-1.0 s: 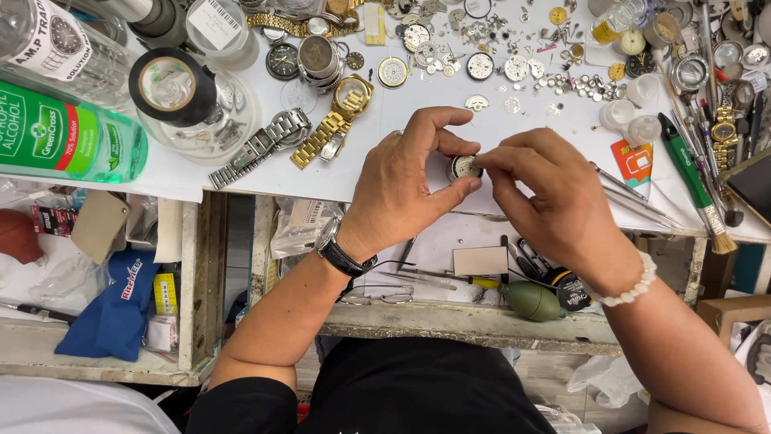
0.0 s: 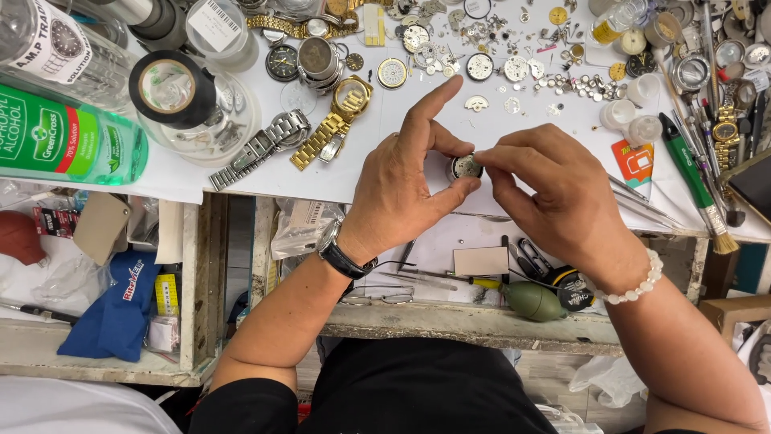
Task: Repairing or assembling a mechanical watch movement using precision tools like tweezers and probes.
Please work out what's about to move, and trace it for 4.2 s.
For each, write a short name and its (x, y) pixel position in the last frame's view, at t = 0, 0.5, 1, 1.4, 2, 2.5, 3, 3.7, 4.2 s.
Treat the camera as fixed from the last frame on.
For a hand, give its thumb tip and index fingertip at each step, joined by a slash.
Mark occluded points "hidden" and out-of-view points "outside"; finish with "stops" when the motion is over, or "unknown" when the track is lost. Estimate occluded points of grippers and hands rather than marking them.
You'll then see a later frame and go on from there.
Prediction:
teal cleaning putty: (477, 159) (503, 155) (478, 154) (482, 149) (521, 157) (484, 157) (475, 163) (483, 154) hidden
left hand: (477, 185)/(452, 86) (466, 186)/(442, 74) (472, 180)/(447, 81) (470, 181)/(447, 91) (482, 181)/(443, 82) (470, 181)/(443, 85) (468, 179)/(462, 98) (467, 180)/(463, 105) (467, 179)/(463, 109)
right hand: (495, 168)/(480, 155) (517, 160)/(509, 155) (487, 154)/(485, 148) (492, 144)/(490, 144) (525, 161)/(522, 151) (493, 161)/(490, 150) (489, 165)/(483, 161) (497, 155)/(491, 147) (490, 163)/(474, 153)

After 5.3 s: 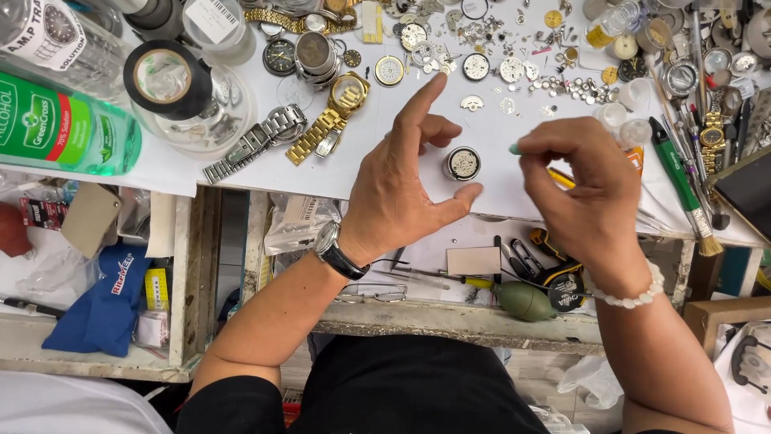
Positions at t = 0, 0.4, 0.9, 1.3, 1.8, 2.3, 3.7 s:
teal cleaning putty: (514, 148) (532, 168) hidden hidden hidden hidden (542, 211)
left hand: (474, 191)/(437, 85) (471, 191)/(444, 82) (457, 177)/(436, 77) (457, 178)/(437, 74) (456, 180)/(440, 77) (457, 181)/(440, 76) (468, 194)/(439, 80)
right hand: (529, 151)/(525, 149) (521, 172)/(524, 151) (479, 158)/(472, 147) (482, 155)/(473, 146) (486, 155)/(475, 149) (486, 158)/(474, 151) (524, 215)/(531, 192)

